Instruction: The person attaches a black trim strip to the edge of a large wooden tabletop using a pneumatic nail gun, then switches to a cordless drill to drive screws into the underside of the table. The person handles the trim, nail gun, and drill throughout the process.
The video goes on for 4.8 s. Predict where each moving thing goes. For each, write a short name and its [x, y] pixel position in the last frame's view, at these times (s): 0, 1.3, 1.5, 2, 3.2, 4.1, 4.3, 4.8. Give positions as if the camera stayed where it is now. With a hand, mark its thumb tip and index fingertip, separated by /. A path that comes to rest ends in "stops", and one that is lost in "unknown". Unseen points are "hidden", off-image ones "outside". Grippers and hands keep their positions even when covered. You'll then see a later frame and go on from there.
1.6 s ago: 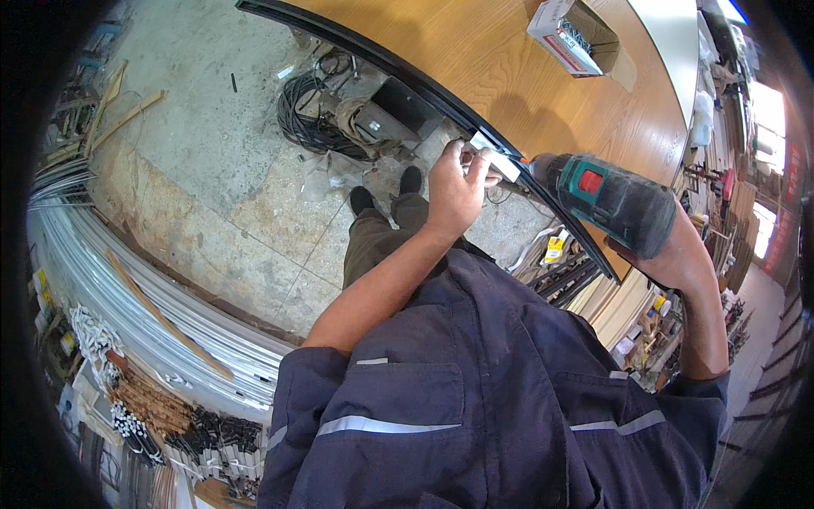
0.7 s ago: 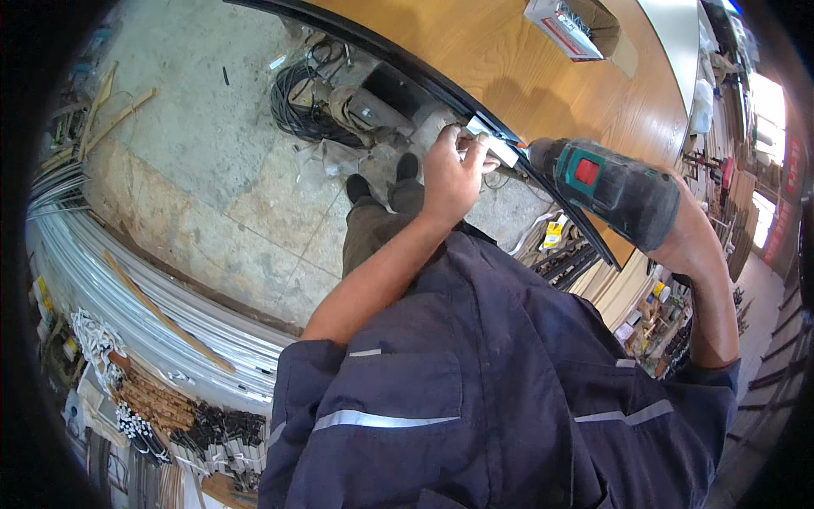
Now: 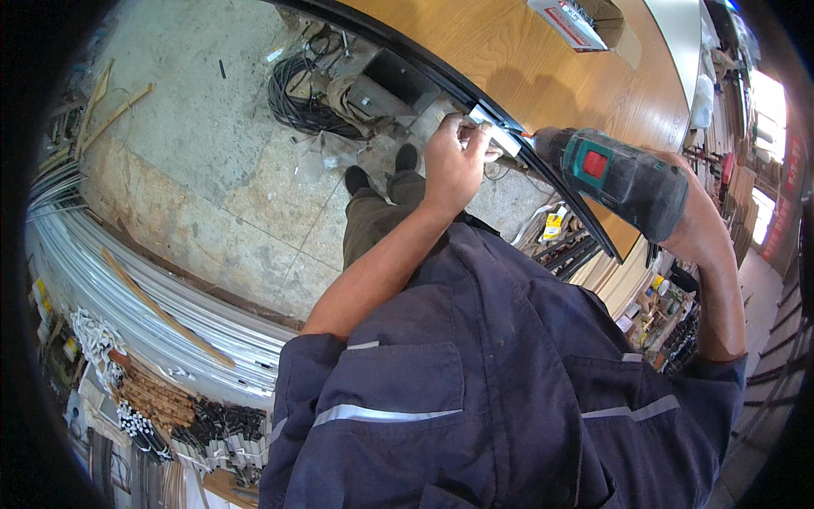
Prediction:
teal cordless drill: [613, 178] [615, 181] [616, 182] [621, 184] [606, 155] [646, 194] [635, 188] [633, 189]
left hand: [486, 126]/[484, 129] [485, 125]/[483, 129] [486, 128]/[483, 132] [488, 127]/[484, 132] [488, 129]/[485, 134] [481, 132]/[463, 125] [487, 141]/[471, 132] [493, 135]/[476, 134]
right hand: [628, 222]/[625, 163] [627, 213]/[622, 152] [626, 217]/[616, 157] [628, 218]/[618, 154] [619, 187]/[598, 138] [637, 201]/[631, 177] [632, 196]/[616, 176] [627, 200]/[611, 182]

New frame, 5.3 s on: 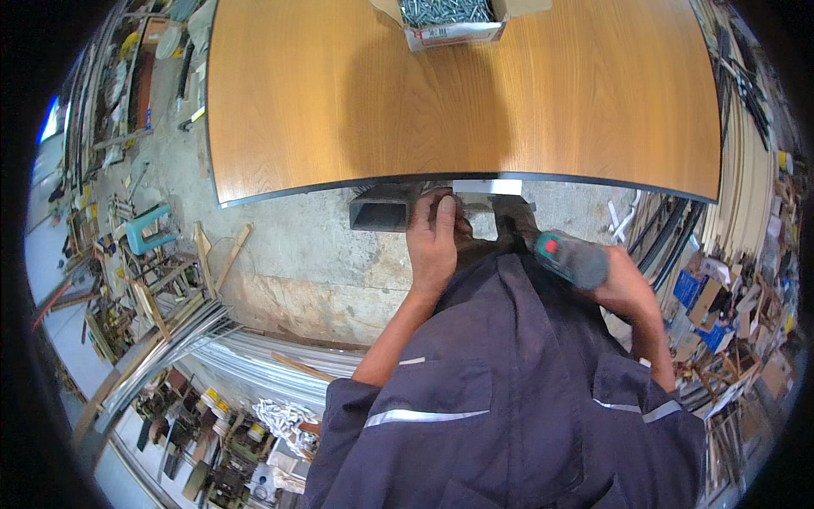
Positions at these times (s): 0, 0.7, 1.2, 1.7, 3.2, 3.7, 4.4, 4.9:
teal cordless drill: [571, 260] [524, 222] [521, 224] [525, 222] [477, 224] [472, 225] [542, 267] [570, 289]
left hand: [448, 200]/[452, 198] [455, 194]/[453, 195] [454, 194]/[452, 196] [453, 194]/[453, 195] [429, 232]/[437, 210] [427, 233]/[440, 214] outside [448, 3]/[438, 1]
right hand: [581, 286]/[579, 264] [534, 255]/[536, 236] [532, 256]/[534, 235] [535, 250]/[535, 231] [494, 244]/[491, 230] [495, 243]/[486, 225] [549, 293]/[550, 273] [556, 318]/[568, 294]

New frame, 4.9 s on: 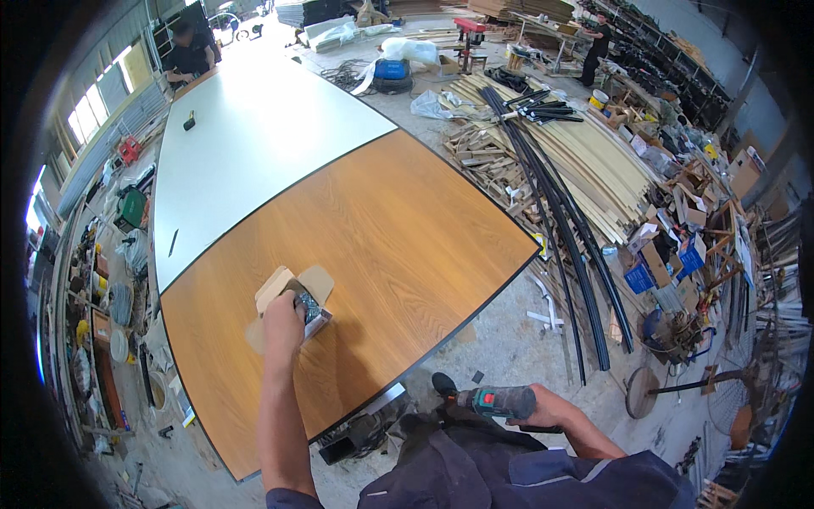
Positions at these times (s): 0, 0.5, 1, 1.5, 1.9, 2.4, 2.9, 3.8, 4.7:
teal cordless drill: [501, 402] [501, 398] [504, 391] [519, 408] [521, 406] [490, 404] [466, 399] [461, 381] [430, 416]
small metal screw: hidden hidden [396, 397] [409, 411] [411, 413] [414, 401] [401, 396] [384, 397] [367, 402]
left hand: [300, 303]/[296, 305] [336, 354]/[333, 350] [380, 398]/[380, 391] [393, 411]/[392, 405] [405, 412]/[407, 404] [404, 402]/[420, 393] [394, 398]/[409, 390] [393, 407]/[410, 408] [390, 398]/[393, 399]
right hand: [509, 425]/[504, 406] [506, 425]/[499, 406] [500, 423]/[491, 403] [516, 434]/[512, 408] [520, 436]/[506, 411] [500, 433]/[490, 408] [489, 427]/[467, 402] [492, 403]/[462, 379] [440, 440]/[423, 402]

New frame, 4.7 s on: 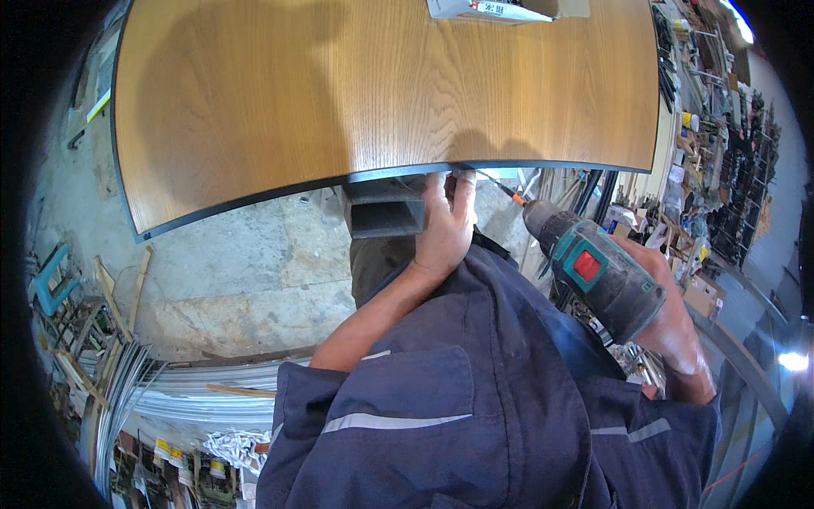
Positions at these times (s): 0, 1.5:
teal cordless drill: [595, 272] [621, 268]
right hand: [591, 309]/[589, 246] [622, 294]/[613, 246]

